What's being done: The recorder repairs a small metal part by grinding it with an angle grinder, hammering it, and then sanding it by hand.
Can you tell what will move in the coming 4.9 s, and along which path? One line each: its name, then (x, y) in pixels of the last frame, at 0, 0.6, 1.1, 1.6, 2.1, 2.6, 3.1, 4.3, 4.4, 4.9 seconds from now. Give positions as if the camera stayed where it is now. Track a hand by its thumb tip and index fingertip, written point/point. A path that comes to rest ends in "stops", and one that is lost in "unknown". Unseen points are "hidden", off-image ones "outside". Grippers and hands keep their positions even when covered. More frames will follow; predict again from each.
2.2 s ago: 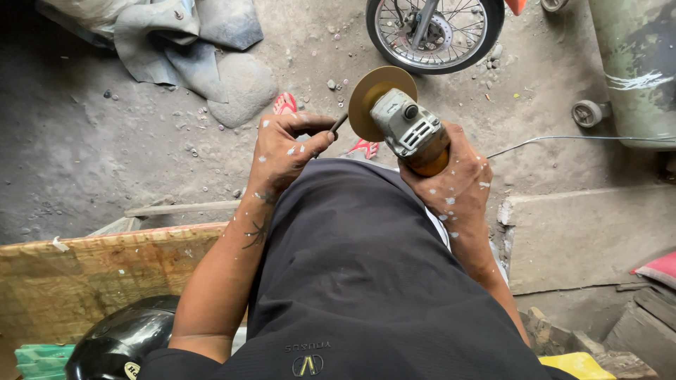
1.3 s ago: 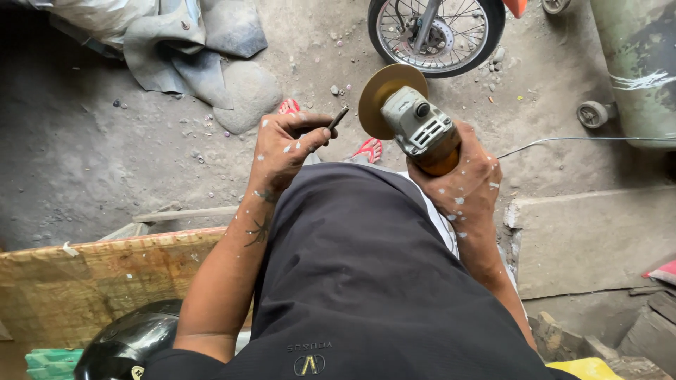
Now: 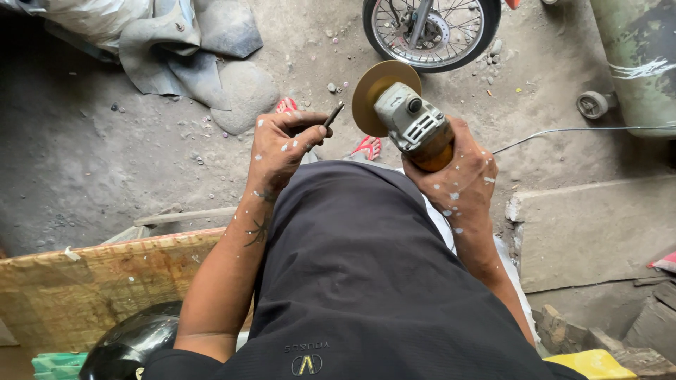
yellow angle grinder: (410, 121) (411, 126) (412, 127) (416, 126) (422, 122) (421, 119) (422, 123) (422, 131) (424, 132) (432, 125)
small metal rod: (332, 117) (342, 125) (343, 125) (342, 122) (343, 118) (339, 115) (344, 122) (355, 129) stops
left hand: (324, 134)/(327, 121) (332, 136)/(336, 124) (333, 135)/(337, 123) (330, 133)/(338, 123) (333, 132)/(338, 121) (332, 132)/(336, 120) (338, 136)/(341, 124) (350, 146)/(351, 133) stops
right hand: (403, 153)/(434, 119) (405, 156)/(436, 122) (407, 157)/(439, 123) (408, 157)/(439, 125) (412, 154)/(442, 122) (413, 151)/(444, 119) (415, 155)/(446, 123) (414, 162)/(446, 131) (414, 161)/(446, 131) (421, 156)/(453, 125)

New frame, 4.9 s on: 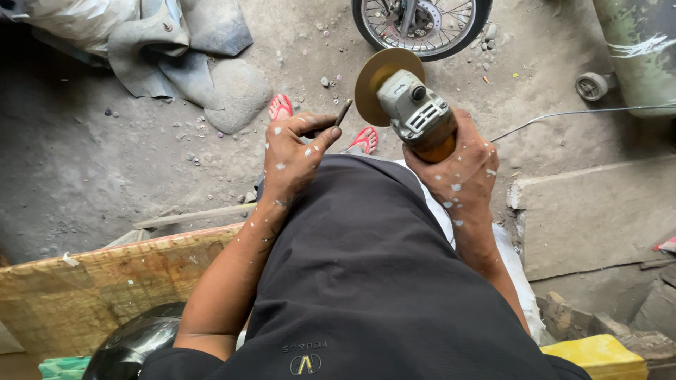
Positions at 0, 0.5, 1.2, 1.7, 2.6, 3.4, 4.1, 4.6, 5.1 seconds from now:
left hand: (338, 134)/(337, 120) (338, 131)/(338, 117) (335, 123)/(339, 111) (330, 120)/(332, 107) (332, 121)/(335, 109) (340, 124)/(344, 110) (335, 120)/(347, 116) (345, 128)/(350, 119) (335, 121)/(345, 116)

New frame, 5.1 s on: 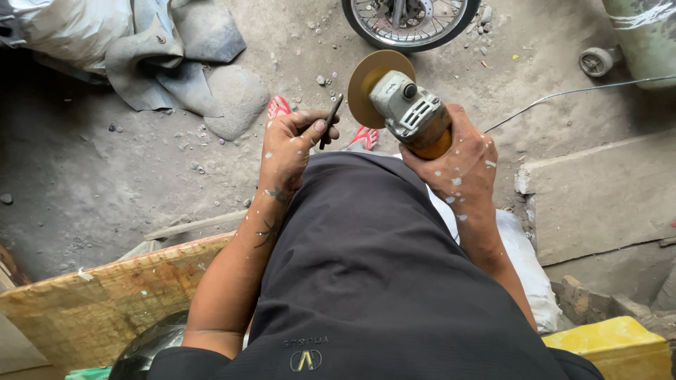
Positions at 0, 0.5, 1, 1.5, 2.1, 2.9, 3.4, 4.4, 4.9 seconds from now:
yellow angle grinder: (409, 109) (408, 110) (421, 103) (426, 104) (425, 101) (421, 98) (424, 96) (427, 103) (423, 103)
small metal rod: (332, 119) (341, 121) (336, 113) (337, 121) (345, 119) (352, 110) (343, 103) (348, 119) (350, 124)
left hand: (324, 124)/(334, 117) (333, 132)/(339, 122) (334, 130)/(335, 118) (336, 126)/(337, 112) (337, 126)/(346, 114) (349, 125)/(349, 110) (339, 120)/(341, 108) (341, 117)/(352, 122) (344, 125)/(353, 123)
right hand: (400, 144)/(431, 109) (401, 144)/(432, 109) (410, 138)/(443, 105) (413, 140)/(449, 106) (412, 136)/(446, 102) (410, 133)/(442, 98) (412, 132)/(446, 100) (413, 138)/(445, 105) (410, 141)/(442, 109)

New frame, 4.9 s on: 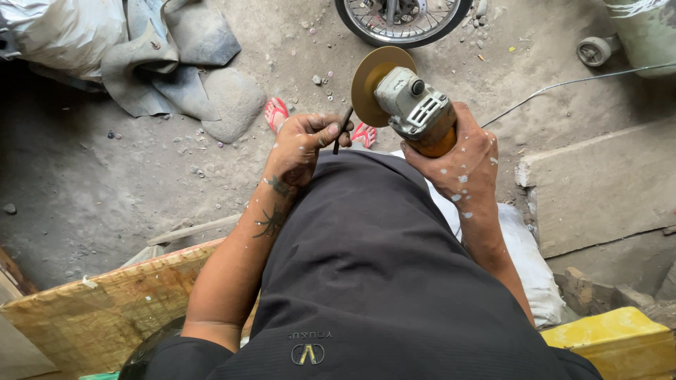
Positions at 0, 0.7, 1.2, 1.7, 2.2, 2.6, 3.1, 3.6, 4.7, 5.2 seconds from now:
yellow angle grinder: (414, 104) (438, 91) (471, 96) (463, 109) (459, 117) (467, 112) (543, 131) (581, 226) (344, 358) (350, 350)
small metal rod: (343, 127) (341, 119) (361, 134) (366, 111) (384, 111) (395, 115) (476, 118) (557, 213) (517, 313) (482, 223)
left hand: (338, 128)/(347, 126) (343, 131)/(340, 115) (363, 142)/(355, 126) (367, 129)/(364, 118) (382, 130)/(377, 117) (389, 132)/(384, 119) (472, 136)/(492, 112) (527, 225)/(559, 223) (516, 312)/(521, 304) (480, 222)/(486, 223)
right hand: (403, 143)/(434, 110) (420, 130)/(455, 100) (447, 132)/(489, 104) (446, 141)/(485, 110) (449, 145)/(487, 115) (457, 140)/(494, 113) (585, 90)/(579, 91) (597, 224)/(577, 212) (358, 351)/(350, 352) (408, 343)/(404, 342)

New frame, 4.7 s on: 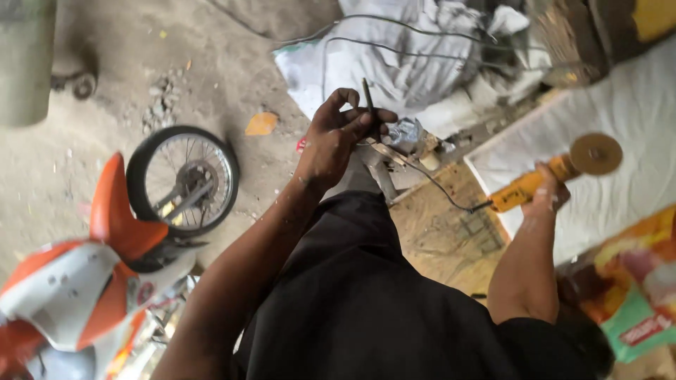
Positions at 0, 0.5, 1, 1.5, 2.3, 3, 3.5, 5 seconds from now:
yellow angle grinder: (549, 177) (530, 182) hidden hidden hidden hidden hidden hidden
small metal rod: (370, 103) (285, 173) (239, 294) (323, 366) outside outside outside hidden
left hand: (367, 110)/(354, 104) (284, 181)/(284, 163) (242, 287)/(239, 286) (323, 364)/(326, 363) outside outside outside outside
right hand: (538, 161)/(546, 163) (520, 98)/(524, 94) (454, 127)/(462, 124) (206, 126)/(210, 117) (166, 341)/(170, 331) outside outside outside

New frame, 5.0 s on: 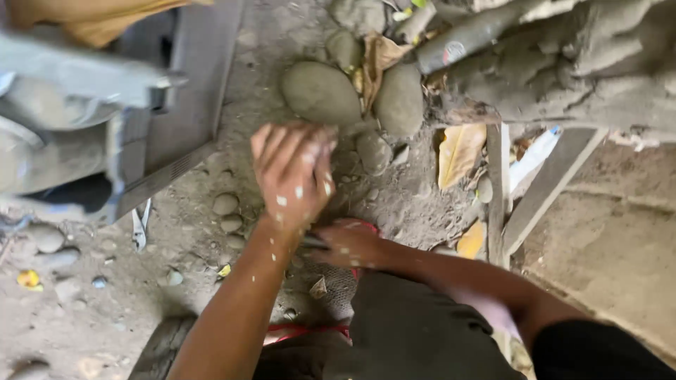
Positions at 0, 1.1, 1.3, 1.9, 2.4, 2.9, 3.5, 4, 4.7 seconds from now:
small metal rod: hidden (381, 131) (378, 141) (395, 159) (396, 155) (397, 154) hidden hidden (222, 236)
metal hammer: hidden (449, 152) (446, 164) (446, 172) (428, 175) (451, 177) (444, 186) (394, 185) (351, 180)
left hand: (325, 143)/(329, 137) (377, 141)/(372, 134) (373, 149)/(367, 144) (382, 162)/(384, 156) (390, 160)/(386, 157) (389, 161)/(386, 159) (351, 174)/(348, 167) (306, 191)/(299, 188) (225, 249)/(218, 255)
right hand: (310, 263)/(304, 241) (433, 177)/(435, 175) (430, 184)/(431, 188) (426, 189)/(427, 189) (419, 190)/(418, 193) (431, 186)/(425, 185) (431, 198)/(428, 202) (383, 201)/(386, 194) (347, 197)/(347, 191)

